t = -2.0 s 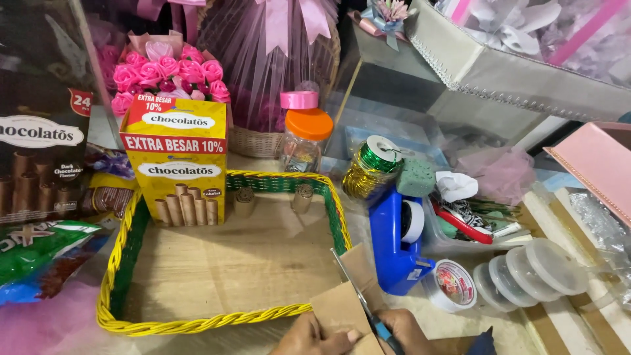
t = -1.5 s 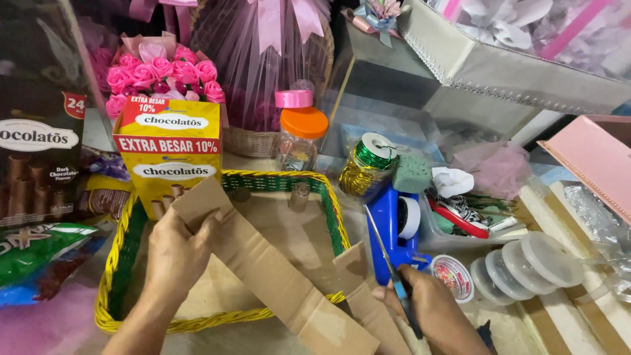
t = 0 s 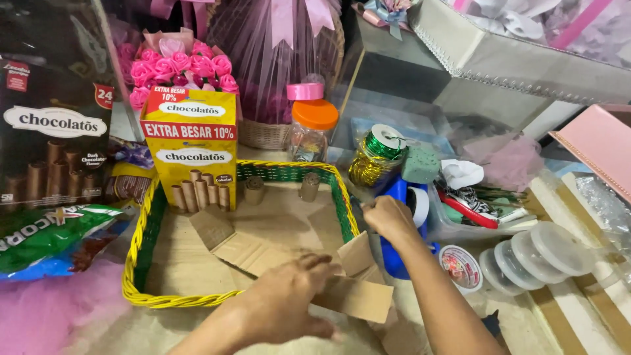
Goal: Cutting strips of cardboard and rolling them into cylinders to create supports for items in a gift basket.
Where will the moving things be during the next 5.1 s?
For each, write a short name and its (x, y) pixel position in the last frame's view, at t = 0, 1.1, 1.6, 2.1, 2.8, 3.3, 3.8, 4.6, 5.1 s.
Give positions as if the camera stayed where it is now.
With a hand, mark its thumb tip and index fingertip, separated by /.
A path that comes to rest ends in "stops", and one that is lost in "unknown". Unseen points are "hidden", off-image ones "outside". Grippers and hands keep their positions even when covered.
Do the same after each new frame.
long cardboard strip with red print: (281, 266) (284, 252) (301, 273) (305, 247) (304, 243) (318, 243) (307, 236) (307, 255) (299, 246)
yellow and green woven basket: (245, 233) (245, 233) (245, 233) (245, 233) (245, 233) (245, 233) (245, 233) (250, 226) (257, 212)
left hand: (338, 329)/(339, 264) (257, 193)/(258, 180) outside outside outside outside outside (248, 278)/(245, 280) (247, 251)/(238, 254)
right hand: (364, 204)/(373, 220) (325, 339)/(317, 341) (309, 342)/(298, 338) (317, 351)/(322, 327) outside outside (323, 354)/outside outside outside/(319, 353)

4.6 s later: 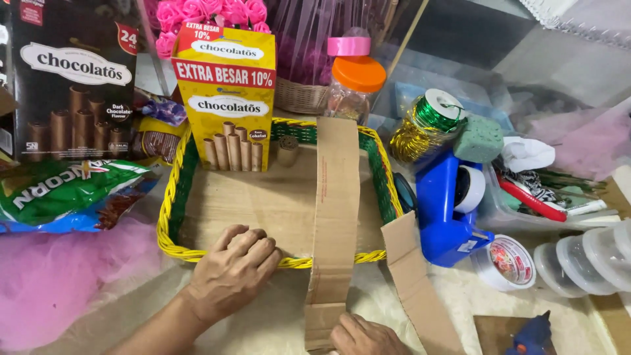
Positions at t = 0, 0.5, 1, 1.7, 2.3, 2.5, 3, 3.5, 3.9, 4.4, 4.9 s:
long cardboard strip with red print: (335, 232) (327, 222) (342, 192) (345, 196) (345, 191) (352, 191) (335, 195) (331, 193) (326, 196) (328, 200) (330, 204)
yellow and green woven basket: (279, 197) (287, 183) (278, 182) stops
left hand: (275, 253)/(272, 254) (275, 224)/(266, 226) (317, 321)/(324, 306) (309, 326)/(313, 320) (312, 309)/(312, 307) (309, 312)/(305, 308) (299, 314)/(309, 310) (299, 305)/(304, 302) (302, 317)/(304, 316) (311, 313)/(308, 314) (305, 308)/(307, 310)
right hand: (330, 347)/(347, 346) (337, 338)/(342, 333) (332, 307)/(335, 309) (333, 318)/(335, 320) (323, 314)/(325, 316) (326, 311)/(328, 318) (325, 316)/(327, 315) (323, 303)/(330, 309) (337, 318)/(333, 320) (323, 317)/(331, 320) (326, 312)/(329, 315)

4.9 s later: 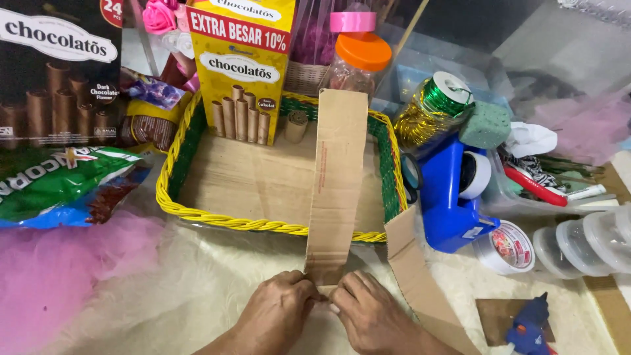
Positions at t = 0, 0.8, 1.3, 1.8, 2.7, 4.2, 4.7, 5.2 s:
long cardboard strip with red print: (335, 192) (328, 213) (333, 210) (325, 222) (325, 224) (318, 247) (317, 245) (326, 261)
left hand: (311, 298)/(313, 300) (317, 324)/(315, 321) (307, 311)/(310, 321) (327, 325)/(320, 316) (320, 325)/(313, 316) (327, 323)/(317, 338) (317, 321)/(313, 314) (316, 333)/(313, 329)
right hand: (335, 302)/(338, 305) (346, 318)/(346, 328) (337, 311)/(343, 315) (339, 317)/(347, 324) (329, 320)/(347, 324) (339, 325)/(348, 329) (341, 320)/(338, 313) (339, 329)/(347, 329)

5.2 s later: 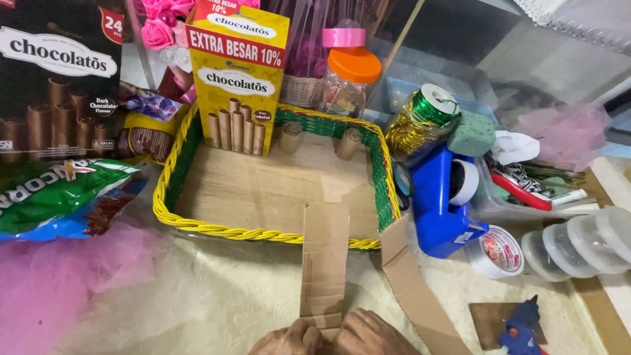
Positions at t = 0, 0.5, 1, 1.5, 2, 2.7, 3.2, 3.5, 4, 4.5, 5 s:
long cardboard strip with red print: (323, 271) (325, 265) (321, 279) (321, 277) (315, 294) (312, 287) (314, 308) (315, 312) (311, 308) (308, 305) (313, 297)
left hand: (314, 344)/(311, 341) (317, 331)/(305, 329) (317, 345)/(311, 342) (319, 333)/(314, 329) (327, 347)/(319, 341) (314, 325)/(305, 319) (318, 341)/(312, 335) (312, 339)/(307, 339) (307, 326)/(296, 323) (302, 325)/(291, 298) (304, 298)/(300, 298)
right hand: (337, 340)/(346, 340) (342, 331)/(346, 326) (340, 323)/(339, 338) (333, 333)/(346, 334) (343, 333)/(336, 335) (337, 315)/(339, 314) (341, 323)/(345, 333) unknown

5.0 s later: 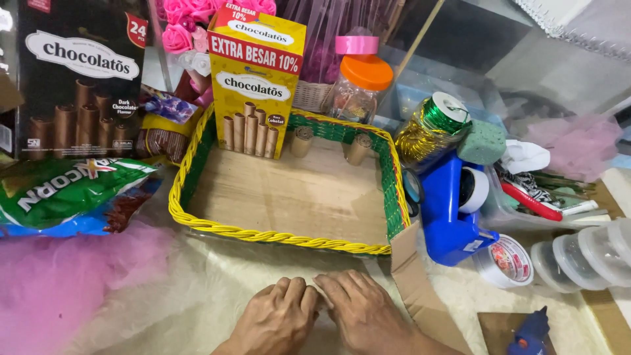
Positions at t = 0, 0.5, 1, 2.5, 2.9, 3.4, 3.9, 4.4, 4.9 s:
long cardboard strip with red print: (319, 300) (319, 294) (319, 301) (317, 307) (317, 309) (335, 308) (374, 288) (361, 282) (370, 275)
left hand: (310, 301)/(306, 301) (312, 294)/(305, 291) (328, 321)/(317, 306) (337, 335)/(326, 318) (345, 335)/(332, 314) (345, 321)/(358, 312) (394, 309)/(389, 287) (383, 306)/(366, 287) (393, 295)/(385, 276)
right hand: (327, 302)/(315, 280) (322, 305)/(328, 299) (352, 322)/(350, 269) (354, 327)/(342, 280) (338, 332)/(337, 277) (336, 320)/(327, 288) (453, 317)/(451, 241) (427, 298)/(431, 234) (488, 208)/(488, 215)

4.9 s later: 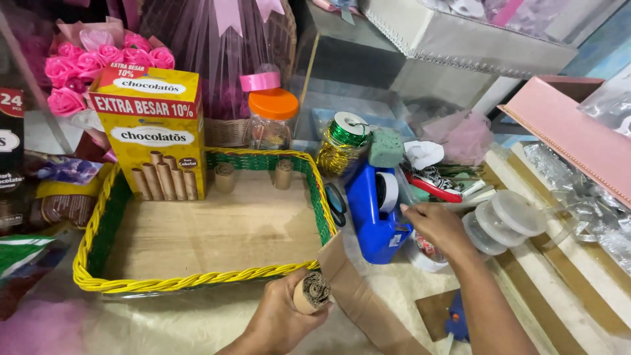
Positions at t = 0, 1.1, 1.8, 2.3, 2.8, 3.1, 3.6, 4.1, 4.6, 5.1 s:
long cardboard strip with red print: (312, 293) (390, 254) (389, 258) (391, 262) (332, 280) (321, 278) (322, 275) (323, 276) (334, 297) (332, 305)
piece of clear tape: hidden (401, 218) (398, 233) (401, 242) (352, 307) (325, 292) (324, 281) (326, 281) hidden hidden
left hand: (335, 307)/(325, 290) (408, 270)/(398, 253) (406, 274)/(402, 256) (408, 283)/(397, 268) (337, 300)/(334, 289) (325, 297)/(314, 288) (323, 292)/(307, 283) (325, 293)/(306, 284) (350, 315)/(344, 309) (343, 297)/(341, 332)
right hand: (403, 205)/(408, 211) (401, 213)/(406, 224) (399, 240)/(397, 248) (397, 243)/(405, 260) (363, 308)/(363, 317) (327, 297)/(328, 302) (331, 284)/(344, 299) (330, 284)/(341, 292) (345, 308)/(348, 297) (345, 303)/(323, 301)

